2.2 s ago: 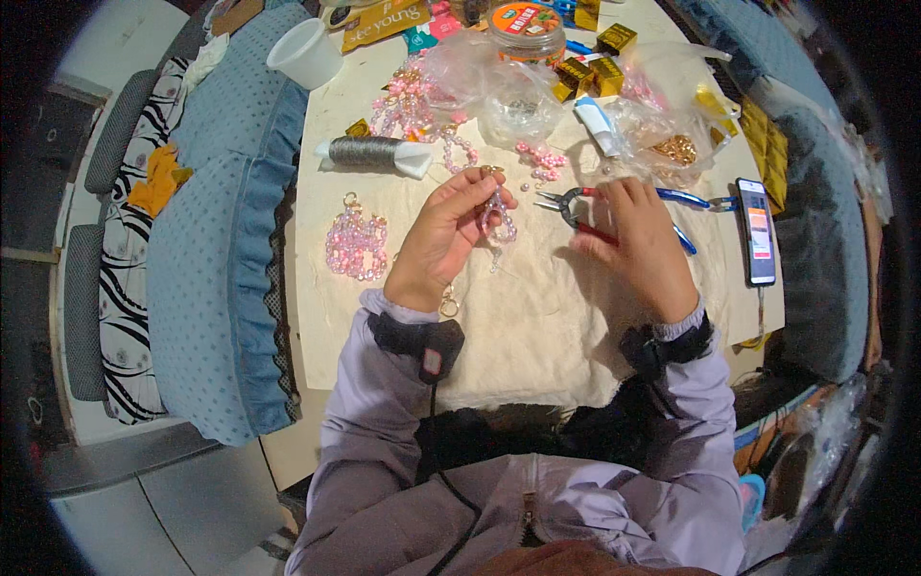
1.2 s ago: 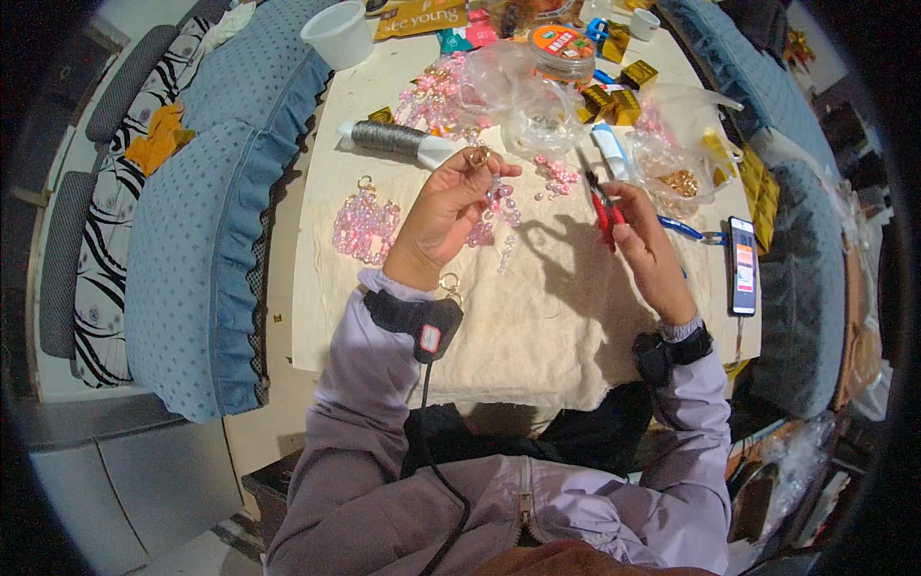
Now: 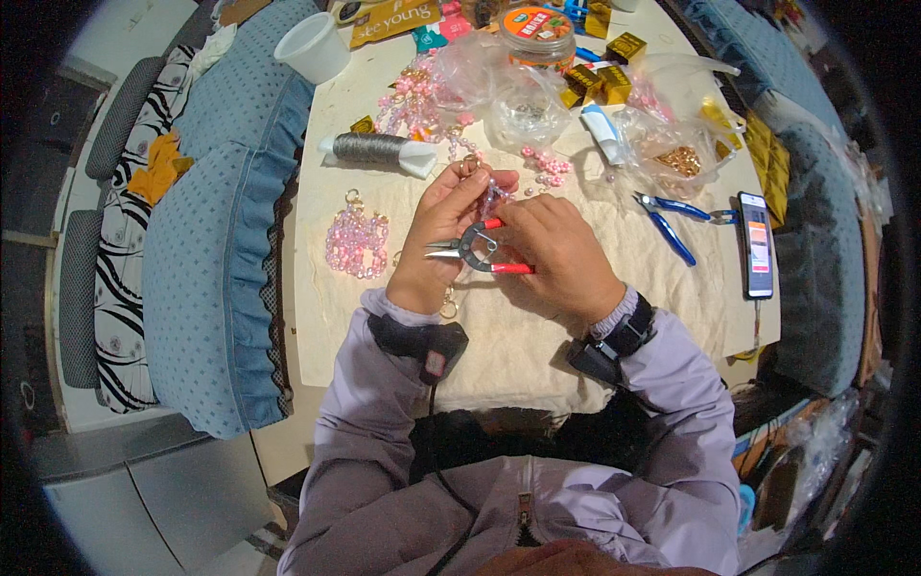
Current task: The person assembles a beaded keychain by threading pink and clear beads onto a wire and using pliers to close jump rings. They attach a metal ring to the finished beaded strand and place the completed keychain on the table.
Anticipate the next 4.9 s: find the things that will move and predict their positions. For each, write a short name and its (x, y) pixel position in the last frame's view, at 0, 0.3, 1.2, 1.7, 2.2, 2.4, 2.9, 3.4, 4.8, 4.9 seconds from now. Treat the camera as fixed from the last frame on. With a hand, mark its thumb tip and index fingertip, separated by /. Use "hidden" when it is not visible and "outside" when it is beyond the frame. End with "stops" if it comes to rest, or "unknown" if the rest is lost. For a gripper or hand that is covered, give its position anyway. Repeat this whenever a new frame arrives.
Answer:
red-handled pliers: (484, 249) (519, 216) (518, 225) (523, 214) (518, 209) (518, 210) (518, 222) (538, 231) (572, 221) (572, 220)
pink and clear beaded loop: (492, 202) (473, 203) (467, 208) (477, 203) (478, 209) (475, 207) (474, 197) (486, 209) (521, 210) (521, 210)
gold keychain ring clasp: (469, 166) (454, 158) (452, 159) (460, 156) (461, 160) (461, 161) (446, 169) (457, 201) (465, 193) (465, 195)
left hand: (479, 171)/(485, 169) (460, 163)/(471, 158) (456, 168)/(471, 159) (462, 167)/(487, 162) (460, 166)/(487, 166) (452, 160)/(483, 162) (433, 157)/(442, 161) (460, 177)/(447, 201) (459, 161)/(459, 199) (461, 161)/(460, 200)
right hand: (507, 254)/(502, 216) (513, 250)/(512, 216) (532, 242)/(519, 259) (532, 232)/(524, 250) (526, 230)/(520, 250) (525, 230)/(519, 252) (514, 243)/(522, 259) (541, 260)/(553, 249) (574, 251)/(588, 229) (574, 252)/(587, 228)

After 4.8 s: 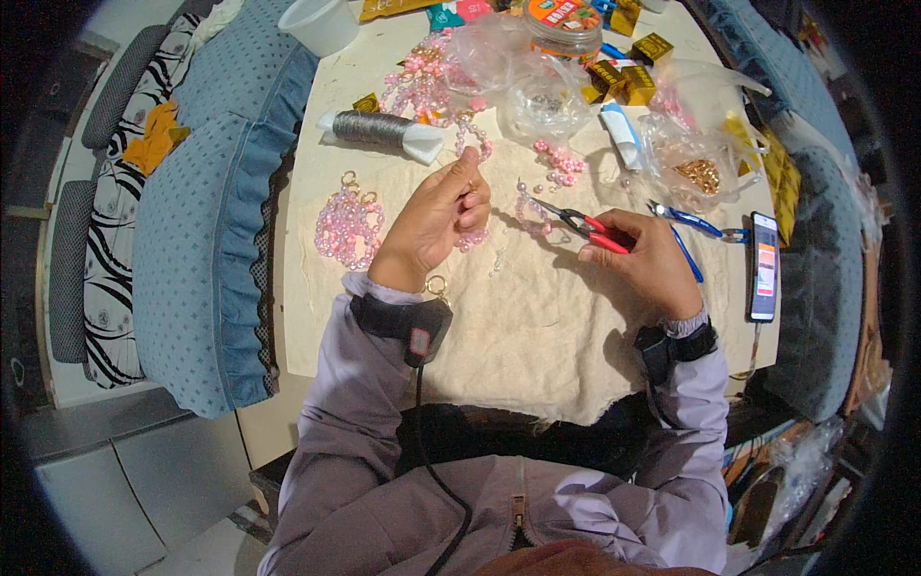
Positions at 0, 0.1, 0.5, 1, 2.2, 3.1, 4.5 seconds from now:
red-handled pliers: (583, 225) (583, 224) (583, 223) (585, 219) (596, 214) (644, 222) (644, 222)
pink and clear beaded loop: (531, 213) (531, 213) (531, 213) (531, 213) (516, 210) (527, 229) (533, 249)
gold keychain ring clasp: (472, 184) (471, 186) (476, 186) (488, 173) hidden hidden hidden
left hand: (467, 149)/(464, 190) (470, 150)/(466, 191) (476, 157)/(473, 186) (495, 172)/(514, 178) (502, 187)/(506, 186) (512, 196)/(510, 203) (521, 213)/(526, 218)
right hand: (582, 256)/(597, 233) (581, 256)/(596, 231) (581, 253)/(597, 229) (582, 250)/(590, 234) (593, 251)/(613, 193) (534, 206)/(525, 186) (546, 205)/(544, 213)

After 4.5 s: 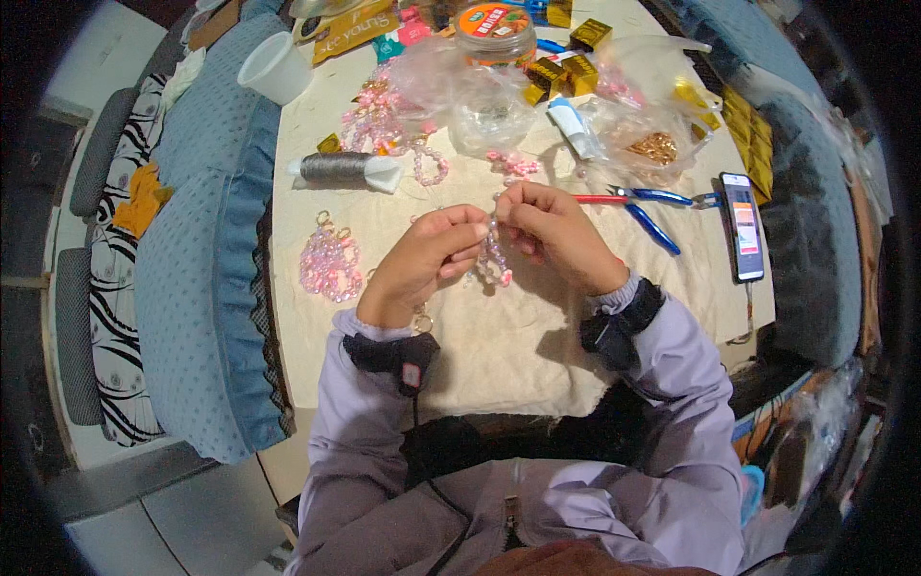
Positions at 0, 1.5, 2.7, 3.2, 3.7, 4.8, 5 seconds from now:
pink and clear beaded loop: (495, 255) (503, 235) (515, 224) (520, 217) (540, 221) (505, 205) (505, 203)
gold keychain ring clasp: hidden (459, 217) (475, 202) (480, 203) (495, 221) (488, 221) (487, 221)
left hand: (483, 223)/(489, 227) (458, 206)/(485, 201) (473, 196)/(496, 173) (481, 205)/(490, 197) (487, 216)/(494, 218) stops
right hand: (504, 211)/(503, 219) (512, 196)/(509, 201) (488, 218)/(491, 207) (496, 216)/(498, 206) (541, 191)/(507, 159) (523, 179)/(495, 159) (520, 180)/(500, 160)

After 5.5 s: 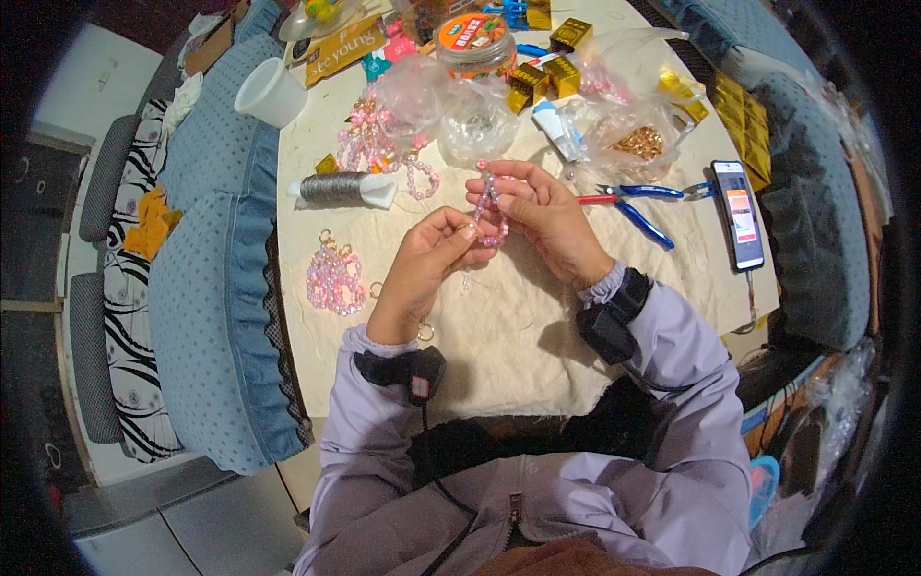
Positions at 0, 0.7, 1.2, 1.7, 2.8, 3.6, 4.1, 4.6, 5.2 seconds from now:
pink and clear beaded loop: (491, 213) (500, 223) (515, 233) (513, 216) (514, 214) (513, 220) (517, 218) (512, 220) (496, 245)
gold keychain ring clasp: (476, 228) (485, 237) (464, 213) stops
left hand: (472, 226)/(478, 229) (477, 233)/(485, 237) (454, 214)/(465, 217) (461, 212)/(467, 217) (473, 216)/(470, 211) (467, 214)/(466, 209) (468, 215)/(465, 214) (470, 219)/(466, 218) (463, 216)/(461, 221)
right hand: (503, 193)/(489, 167) (497, 196)/(491, 177) (492, 198)/(485, 199) (481, 223)/(485, 215) (488, 221)/(492, 205) (492, 216)/(494, 208) (491, 218)/(494, 207) (491, 223)/(496, 210) (488, 225)/(490, 218)

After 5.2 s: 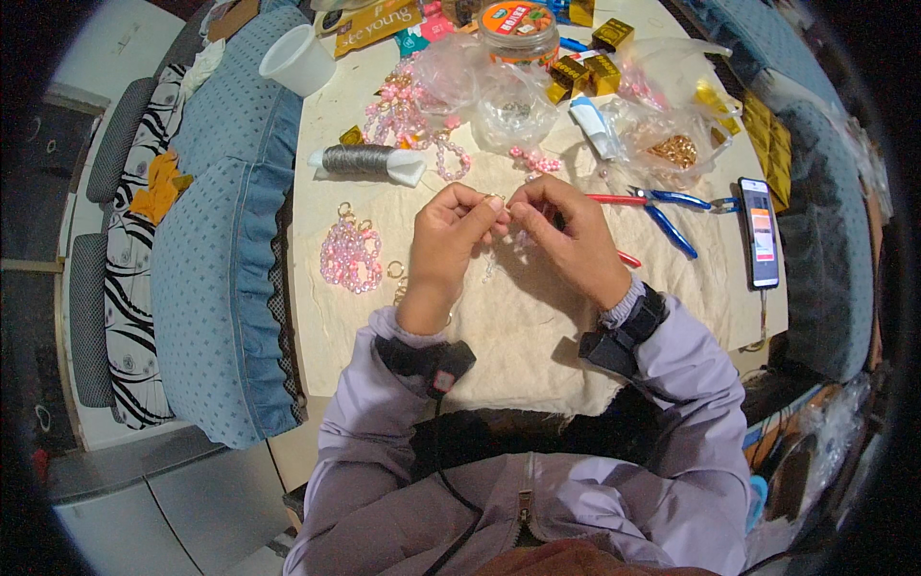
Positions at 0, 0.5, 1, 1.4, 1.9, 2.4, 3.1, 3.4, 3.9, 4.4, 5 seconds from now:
red-handled pliers: (610, 210) (610, 210) (578, 217) (582, 210) (570, 329) (583, 393) (591, 371) (583, 357) (588, 362) (593, 377) (595, 388)
pink and clear beaded loop: (524, 235) (523, 265) stops
gold keychain ring clasp: (497, 199) (509, 207) (509, 198) (492, 260) (482, 325) (490, 411) (508, 377) (510, 357) (516, 358) (518, 362) (522, 368)
left hand: (494, 201)/(490, 206) (507, 208)/(511, 214) (499, 198)/(508, 199) (484, 263)/(497, 260) (470, 333)/(488, 326) (485, 423)/(500, 411) (503, 388)/(517, 384) (502, 365)/(519, 366) (507, 357)/(522, 367) (513, 361)/(515, 374) (518, 372)/(516, 375)
right hand: (519, 213)/(521, 206) (524, 218)/(530, 203) (608, 244)/(614, 200) (607, 237)/(617, 195) (596, 373)/(597, 310) (602, 432)/(612, 380) (607, 412)/(607, 360) (601, 396)/(590, 362) (601, 402)/(604, 358) (608, 416)/(616, 368) (618, 417)/(632, 382)

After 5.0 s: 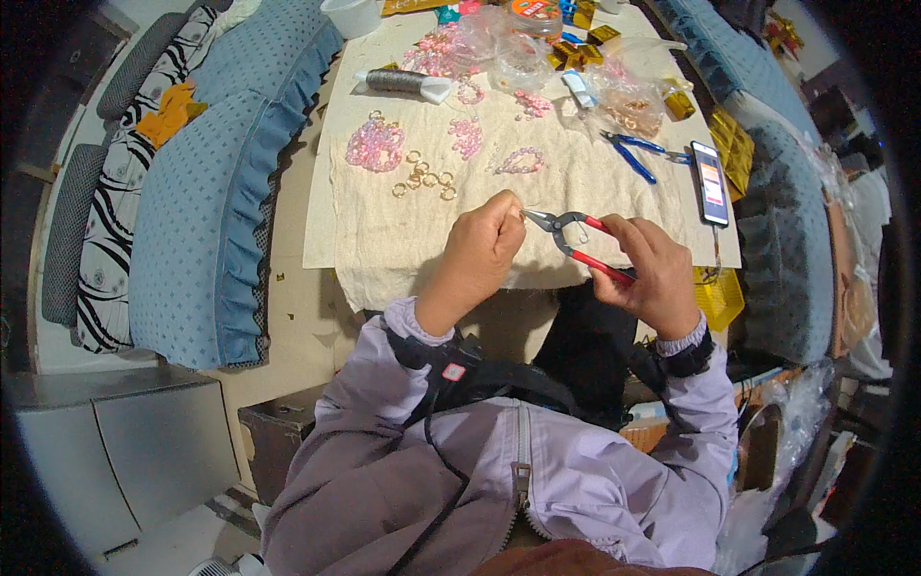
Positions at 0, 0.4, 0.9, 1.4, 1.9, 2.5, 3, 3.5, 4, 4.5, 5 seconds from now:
red-handled pliers: (578, 238) (583, 233) (571, 235) (572, 235) (575, 240) (580, 236) (582, 239) (583, 243) (582, 247) (589, 247) (593, 250)
left hand: (518, 209)/(513, 224) (512, 195)/(524, 215) (513, 197)/(521, 216) (511, 192)/(520, 210) (511, 200)/(519, 227) (516, 204)/(521, 227) (521, 213)/(517, 227) (517, 221)/(515, 225) (516, 223)/(513, 234) (523, 221)/(517, 232) (524, 221)/(520, 233)
right hand: (600, 268)/(609, 221) (604, 265)/(614, 218) (592, 268)/(601, 226) (589, 268)/(598, 230) (595, 273)/(601, 228) (601, 271)/(609, 223) (606, 275)/(615, 226) (613, 284)/(616, 228) (614, 286)/(617, 229) (617, 281)/(624, 223) (625, 277)/(629, 226)

